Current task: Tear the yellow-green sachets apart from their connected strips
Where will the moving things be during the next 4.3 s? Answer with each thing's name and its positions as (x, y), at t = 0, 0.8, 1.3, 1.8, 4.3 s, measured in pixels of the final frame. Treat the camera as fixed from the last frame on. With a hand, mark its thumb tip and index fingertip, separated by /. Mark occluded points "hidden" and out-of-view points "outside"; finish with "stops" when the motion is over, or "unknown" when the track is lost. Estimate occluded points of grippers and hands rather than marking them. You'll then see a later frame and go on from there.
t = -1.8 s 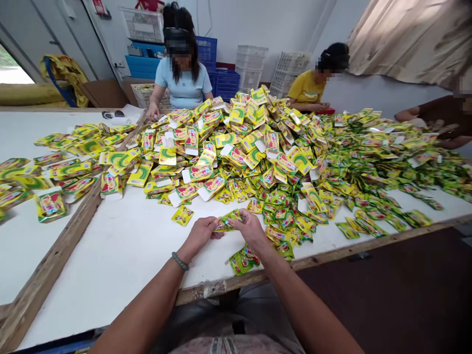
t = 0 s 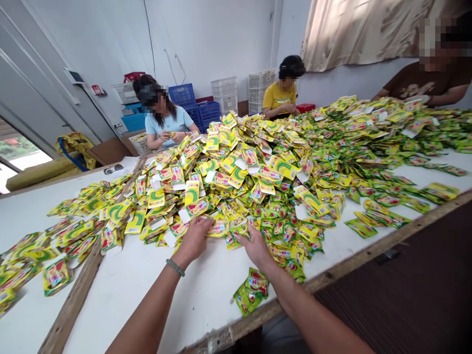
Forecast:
bunch of yellow-green sachets: (237, 235) (233, 232) (220, 241) (212, 250) hidden
small yellow carton: (217, 228) (210, 264) (211, 268) (206, 269) hidden
left hand: (203, 235)/(218, 222) (217, 256)/(212, 255) (221, 263)/(216, 258) (216, 258)/(214, 251) (203, 238)/(196, 233)
right hand: (235, 234)/(238, 232) (229, 234)/(230, 230) (220, 246)/(222, 245) (217, 247)/(214, 247) (209, 235)/(213, 239)

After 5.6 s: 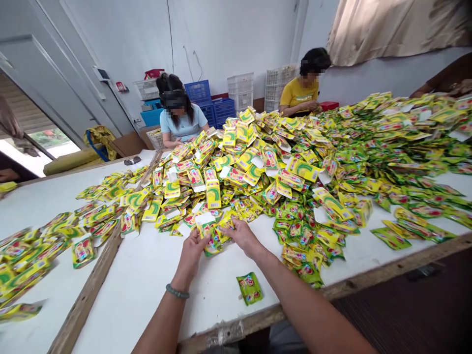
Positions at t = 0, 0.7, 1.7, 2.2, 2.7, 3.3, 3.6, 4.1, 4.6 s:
small yellow carton: (210, 236) (219, 252) (212, 256) (187, 252) hidden hidden hidden hidden hidden
bunch of yellow-green sachets: hidden hidden hidden hidden hidden (217, 230) (221, 225) (228, 231) (220, 237)
left hand: (211, 232)/(207, 226) (220, 240)/(220, 237) (217, 243)/(219, 236) (191, 239)/(188, 236) (174, 232)/(171, 230) (219, 226)/(217, 232) (218, 228)/(217, 230) (203, 246)/(191, 240) (219, 241)/(214, 236)
right hand: (221, 226)/(222, 226) (225, 231)/(234, 234) (220, 237)/(219, 245) (225, 219)/(224, 221) (230, 209)/(226, 207) (223, 221)/(226, 224) (218, 228)/(220, 223) (225, 234)/(232, 233) (219, 232)/(228, 234)

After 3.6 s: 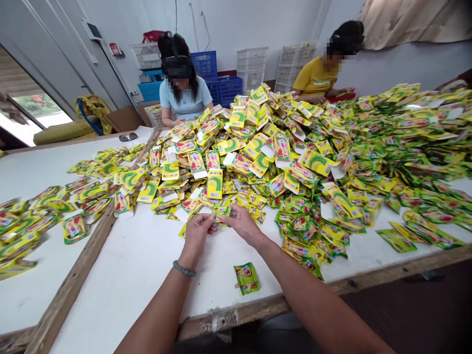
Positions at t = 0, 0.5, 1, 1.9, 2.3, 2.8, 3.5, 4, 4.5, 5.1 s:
bunch of yellow-green sachets: (221, 213) (228, 220) (219, 226) (239, 204) (243, 200) (234, 207) (227, 211) hidden hidden hidden
small yellow carton: (215, 185) (215, 185) (215, 185) (218, 179) (221, 215) (222, 228) (214, 230) (192, 225) (39, 262) (39, 262)
small yellow carton: (197, 163) (197, 163) (197, 163) (197, 163) (197, 163) (197, 163) (197, 163) (197, 163) (217, 183) (210, 236)
left hand: (218, 216)/(216, 218) (200, 233)/(187, 226) (218, 230)/(213, 225) (227, 190)/(211, 173) (224, 219)/(222, 214) (227, 231)/(225, 218) (222, 227)/(222, 218) (200, 218)/(201, 214) (145, 210)/(116, 200) (215, 228)/(210, 225)
right hand: (218, 216)/(220, 212) (225, 223)/(231, 222) (219, 221)/(227, 224) (238, 203)/(241, 203) (239, 196)/(242, 199) (229, 213)/(234, 212) (225, 216)/(226, 215) (209, 205)/(208, 202) (217, 194)/(224, 180) (246, 217)/(237, 200)

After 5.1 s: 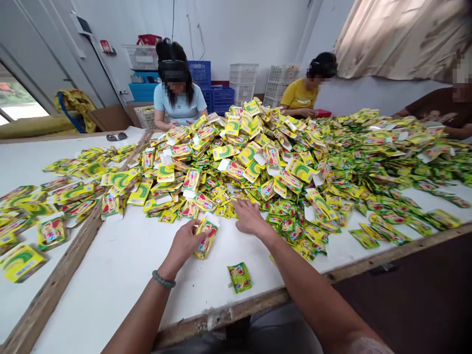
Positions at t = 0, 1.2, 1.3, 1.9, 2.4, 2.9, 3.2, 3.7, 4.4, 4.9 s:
small yellow carton: (206, 237) (220, 249) (221, 250) (218, 248) (217, 256) (217, 257) (216, 260) hidden hidden hidden
green sachet: (240, 277) (240, 277) (240, 277) (246, 282) (236, 238) (233, 235) hidden hidden hidden hidden
bunch of yellow-green sachets: hidden hidden hidden hidden hidden hidden hidden hidden (286, 260) (260, 246)
left hand: (211, 229)/(205, 226) (225, 244)/(224, 232) (227, 245)/(225, 233) (221, 242)/(219, 233) (226, 247)/(225, 236) (225, 245)/(224, 236) (223, 249)/(225, 239) unknown
right hand: (240, 219)/(231, 203) (231, 233)/(232, 231) (234, 233)/(230, 229) (244, 281)/(242, 268) (238, 237)/(238, 233) (235, 234)/(235, 223) (228, 242)/(224, 231) (271, 239)/(268, 237) (289, 266)/(288, 250) (257, 244)/(259, 241)

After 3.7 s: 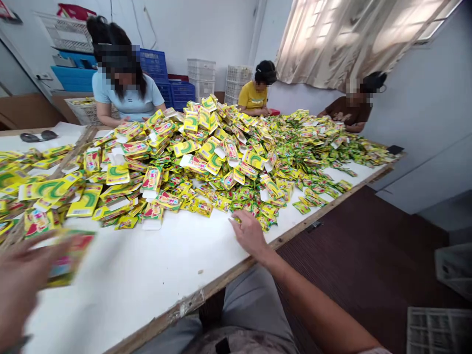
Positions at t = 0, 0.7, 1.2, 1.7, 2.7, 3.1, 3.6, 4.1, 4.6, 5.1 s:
bunch of yellow-green sachets: hidden (248, 236) (224, 229) (192, 233) (198, 228) (199, 229) (198, 211) (195, 202) (198, 205) (199, 208)
small yellow carton: (151, 181) (151, 181) (151, 181) (151, 181) (151, 181) (151, 181) (151, 181) (151, 181) (184, 227) (188, 228)
right hand: (233, 221)/(231, 220) (251, 240)/(249, 228) (221, 228)/(223, 225) unknown

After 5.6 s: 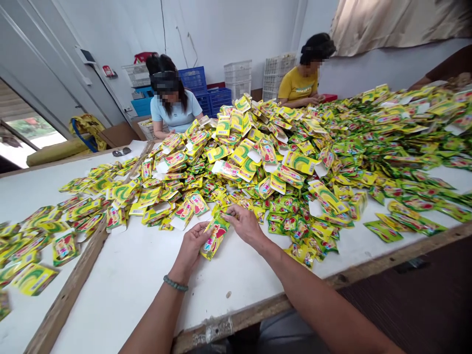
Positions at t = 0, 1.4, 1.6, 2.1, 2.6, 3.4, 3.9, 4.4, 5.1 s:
bunch of yellow-green sachets: hidden hidden hidden (226, 240) (213, 236) (211, 224) (212, 223) (219, 219) (216, 220)
left hand: (214, 230)/(214, 224) (85, 238)/(57, 239) (163, 226)/(161, 226) (228, 238)/(220, 236) (215, 229)/(211, 230) (207, 222)/(202, 227) (215, 226)/(208, 221) (205, 221)/(204, 211) (198, 207)/(182, 195)
right hand: (224, 215)/(225, 215) (235, 221)/(230, 211) (230, 223)/(223, 219) (262, 224)/(256, 222) (224, 243)/(217, 243) (215, 220)/(223, 219) (216, 217)/(223, 218) (220, 218)/(222, 218) (213, 219)/(214, 217)

